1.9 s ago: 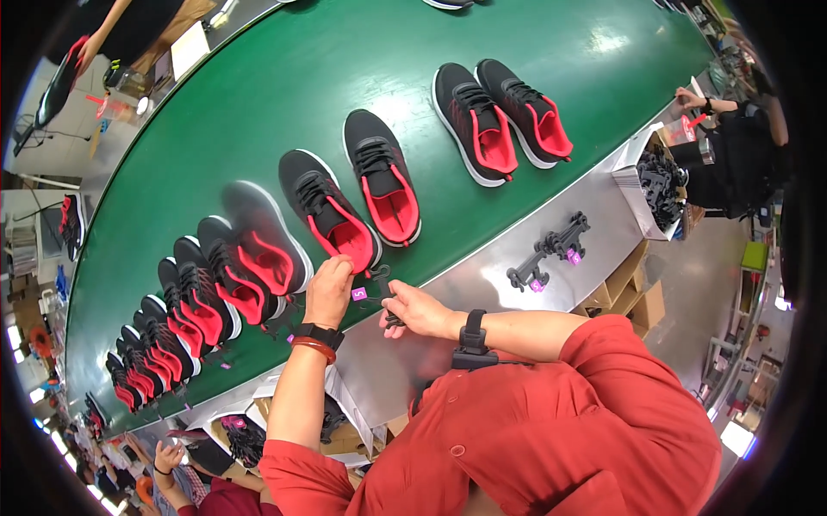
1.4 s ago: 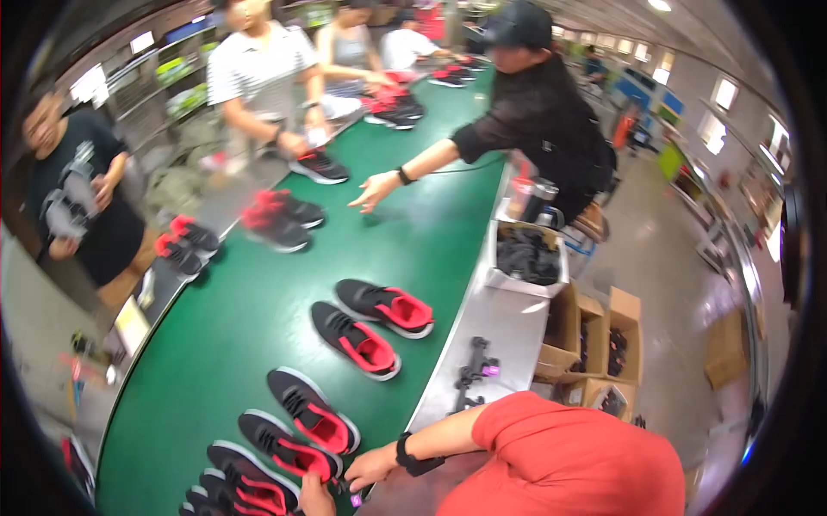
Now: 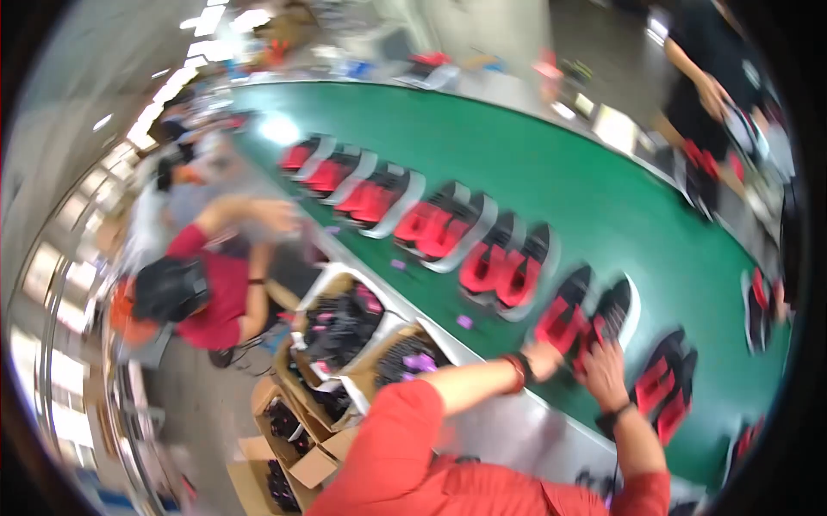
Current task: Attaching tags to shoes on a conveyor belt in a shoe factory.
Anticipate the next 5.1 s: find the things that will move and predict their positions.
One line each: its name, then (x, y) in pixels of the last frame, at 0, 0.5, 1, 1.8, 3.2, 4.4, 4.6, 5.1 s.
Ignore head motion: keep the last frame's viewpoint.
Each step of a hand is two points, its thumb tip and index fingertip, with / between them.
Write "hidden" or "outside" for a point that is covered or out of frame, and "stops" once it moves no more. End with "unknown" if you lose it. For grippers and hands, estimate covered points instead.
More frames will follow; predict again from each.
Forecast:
black sneaker with red lining: (563, 313) (567, 299) (507, 266) stops
black sneaker with red lining: (609, 322) (549, 293) stops
black sneaker with red lining: (656, 374) (656, 374) (656, 374) (641, 360) (602, 341) (596, 330) stops
black sneaker with red lining: (677, 397) (677, 397) (677, 397) (677, 397) (642, 363) (628, 352) stops
black sneaker with red lining: hidden hidden hidden hidden (687, 393) (687, 393) (686, 383) (677, 372)
black plastic hanger with purple tag: hidden hidden (629, 485) (609, 429) hidden hidden (568, 387) (568, 387)
black plastic hanger with purple tag: hidden hidden hidden hidden hidden (576, 479) (570, 478) (625, 441)
left hand: (548, 364)/(557, 362) (532, 358)/(557, 357) (601, 392)/(625, 389) (594, 399)/(601, 398) (583, 386)/(586, 385) (627, 396)/(645, 390) (627, 398)/(635, 395) (614, 408)/(620, 407)
right hand: (576, 369)/(586, 362) (588, 383)/(598, 360) (601, 493)/(603, 485) (599, 435)/(593, 443) (604, 404)/(614, 399) (591, 489)/(592, 485) (574, 475)/(575, 474) (616, 452)/(622, 438)

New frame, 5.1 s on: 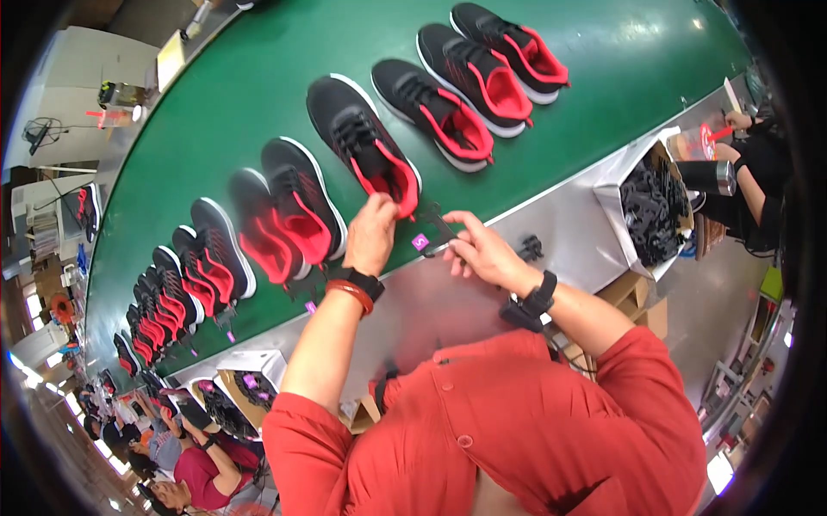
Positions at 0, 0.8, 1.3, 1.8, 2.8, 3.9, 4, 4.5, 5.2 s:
black sneaker with red lining: (363, 144) (368, 153) (365, 151) (364, 154) (345, 167) (319, 189) stops
black sneaker with red lining: (432, 114) (432, 114) (410, 109) (413, 117) (375, 163) stops
black sneaker with red lining: (474, 79) (474, 79) (474, 79) (474, 79) (474, 79) (449, 110) (438, 115) (434, 120) (422, 127)
black sneaker with red lining: (510, 52) (510, 52) (510, 52) (510, 52) (510, 52) (510, 52) (510, 52) (510, 52) (465, 85)
black plastic hanger with purple tag: (437, 235) (419, 245) (424, 237) (416, 212) (379, 251) stops
black plastic hanger with purple tag: hidden hidden hidden hidden hidden (526, 198) (509, 192) (480, 203) (466, 181)
left hand: (395, 218)/(397, 211) (397, 244)/(410, 215) (395, 246)/(408, 222) (400, 239)/(409, 214) (369, 260)/(386, 227) (462, 180)/(467, 172) (460, 182)/(462, 175) (441, 188)/(448, 168) (439, 202)/(452, 179)
right hand: (454, 243)/(445, 223) (452, 202)/(444, 190) (471, 162)/(445, 149) (480, 176)/(477, 170) (453, 212)/(429, 192) (527, 207)/(522, 207) (511, 197)/(505, 196) (484, 203)/(476, 214) (507, 138)/(505, 126)

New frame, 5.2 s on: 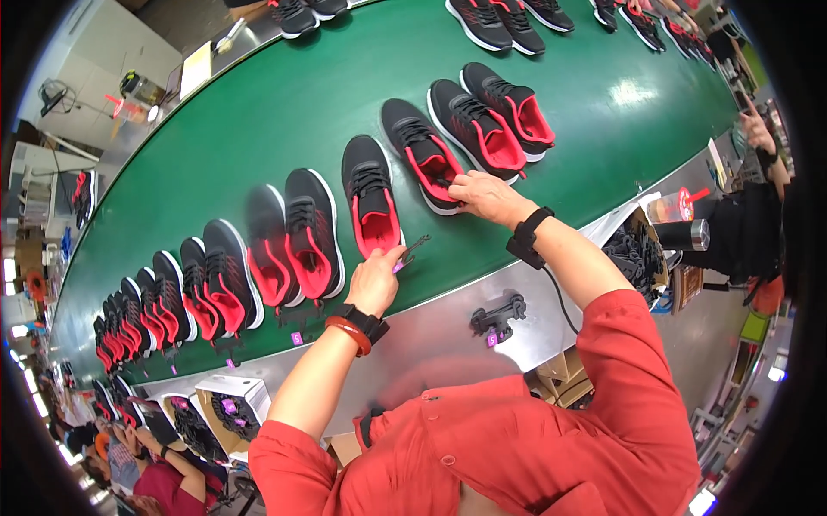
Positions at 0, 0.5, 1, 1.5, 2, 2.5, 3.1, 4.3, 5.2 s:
black sneaker with red lining: (372, 197) (370, 199) (366, 198) (361, 191) (354, 203) stops
black sneaker with red lining: (423, 155) (420, 170) (422, 170) (405, 190) stops
black sneaker with red lining: (476, 130) (476, 130) (476, 130) (476, 130) (476, 135) (468, 147) (462, 155) (447, 168) (437, 170)
black sneaker with red lining: (508, 110) (508, 110) (508, 110) (508, 110) (508, 110) (508, 110) (508, 110) (508, 110) (494, 152)
black plastic hanger with purple tag: (410, 254) (414, 254) (404, 261) (384, 270) stops
black plastic hanger with purple tag: hidden hidden hidden hidden hidden (525, 292) (513, 226) (486, 226) (481, 217)
left hand: (385, 270)/(401, 248) (390, 263)/(402, 253) (386, 266)/(397, 249) (378, 254)/(389, 239) (480, 204)/(487, 172) (475, 203)/(478, 199) (471, 215)/(474, 212) (453, 238)/(468, 221) (447, 229)/(453, 221)
right hand: (462, 210)/(460, 198) (443, 242)/(437, 232) (428, 235)/(423, 227) (500, 298)/(499, 285) (518, 316)/(518, 304) (526, 282)/(523, 283) (515, 243)/(508, 224) (502, 190)/(498, 170) (499, 215)/(503, 203)

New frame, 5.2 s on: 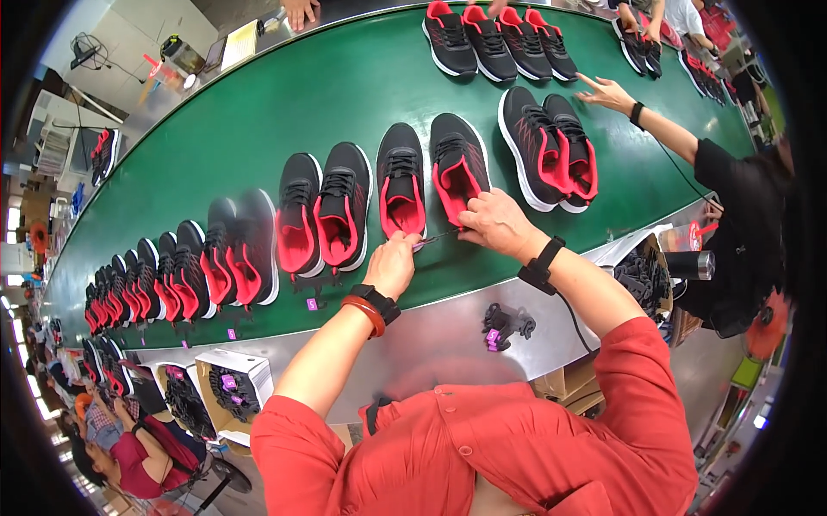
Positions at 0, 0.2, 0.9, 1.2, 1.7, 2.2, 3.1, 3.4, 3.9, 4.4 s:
black sneaker with red lining: (460, 168) (456, 169) (426, 183) stops
black sneaker with red lining: (532, 148) (532, 148) (532, 148) (532, 148) (512, 157) (499, 161) (491, 173) (487, 174) (478, 174) (467, 180)
black sneaker with red lining: (569, 152) (569, 152) (569, 152) (569, 152) (569, 152) (569, 152) (551, 167) (547, 172) (531, 175) (511, 179)
black plastic hanger with purple tag: hidden hidden hidden hidden (546, 303) (562, 222) (544, 219) (543, 217) (529, 225) (534, 235)
left hand: (405, 247)/(415, 239) (406, 250)/(416, 242) (383, 261)/(408, 236) (475, 221)/(492, 198) (499, 227)/(504, 220) (498, 222)/(501, 217) (480, 235)/(499, 222) (489, 233)/(497, 226) (478, 241)/(492, 226) (474, 228)/(487, 210)
right hand: (465, 238)/(470, 225) (462, 239)/(466, 228) (484, 264)/(481, 249) (518, 333)/(524, 315) (523, 314)/(520, 304) (535, 251)/(530, 235) (562, 222)/(559, 199) (541, 230)/(547, 217) (522, 226)/(526, 214) (534, 304)/(534, 291)

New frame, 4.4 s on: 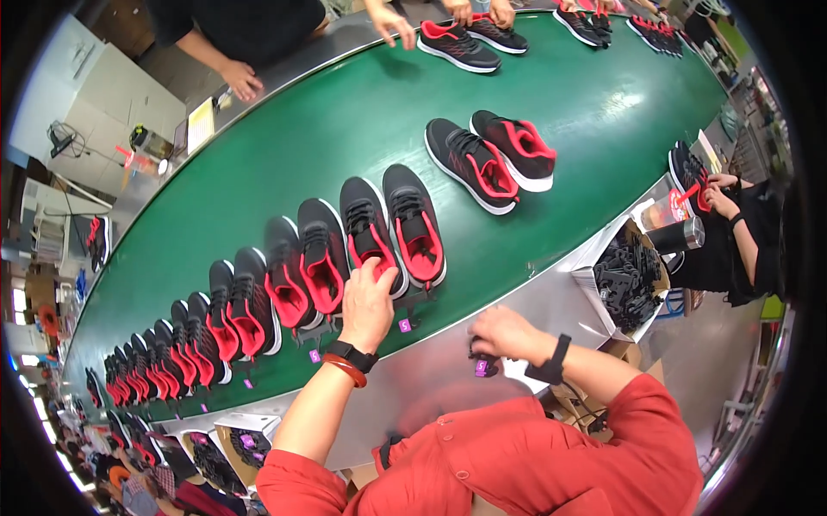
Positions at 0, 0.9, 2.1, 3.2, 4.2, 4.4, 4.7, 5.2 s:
black sneaker with red lining: (371, 236) (375, 257) stops
black sneaker with red lining: (472, 165) (473, 169) (445, 209) (435, 211) (404, 225) (399, 226) (390, 230) (382, 229)
black sneaker with red lining: (514, 150) (514, 150) (531, 163) (502, 185) (515, 206) stops
black sneaker with red lining: hidden (564, 167) (564, 167) (564, 167) (538, 179) (534, 182) (514, 184) (495, 198)
black sneaker with red lining: hidden (584, 145) (584, 145) (584, 145) (568, 155) (566, 158) (550, 172) (538, 184)
black plastic hanger with purple tag: (483, 352) (507, 293) (483, 261) (478, 252) (442, 284) (437, 285) (425, 288) (415, 291)
left hand: (380, 289)/(390, 268) (482, 226)/(485, 217) (454, 273)/(473, 248) (455, 265)/(465, 254) (420, 286)/(425, 276) (415, 291)/(421, 279) (405, 294)/(414, 280) (407, 296)/(406, 275)
right hand: (478, 348)/(475, 335) (511, 287)/(506, 295) (540, 200)/(554, 183) (502, 247)/(506, 233) (566, 192)/(571, 159) (564, 181)/(560, 156) (537, 195)/(533, 166) (513, 225)/(512, 202)

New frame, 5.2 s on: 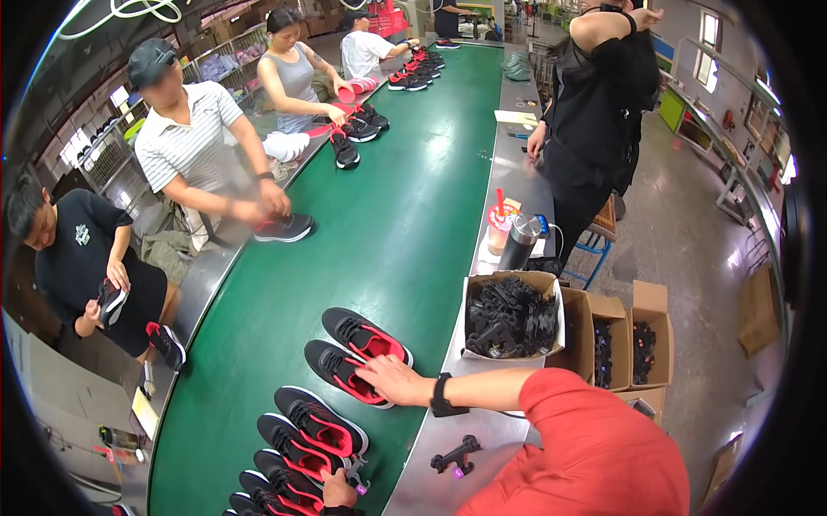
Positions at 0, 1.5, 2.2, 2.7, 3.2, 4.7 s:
black sneaker with red lining: (300, 446) (302, 469) stops
black sneaker with red lining: (349, 373) (331, 400) (325, 402) (326, 402) (320, 408) (362, 424)
black sneaker with red lining: (367, 338) (357, 368) (357, 368) (357, 368) (359, 372) (375, 403)
black plastic hanger with purple tag: (357, 476) (348, 499) stops
black plastic hanger with purple tag: hidden (407, 440) (405, 437) (404, 438) (398, 425) (390, 449)
left hand: (357, 482)/(345, 466) (381, 430)/(380, 422) (379, 430)/(376, 425) (380, 435)/(375, 425) (388, 447)/(388, 427) (412, 473)/(392, 454)
right hand: (377, 383)/(358, 370) (417, 434)/(411, 430) (414, 435)/(407, 429) (406, 433)/(403, 433) (407, 391)/(393, 384) (486, 460)/(471, 466)

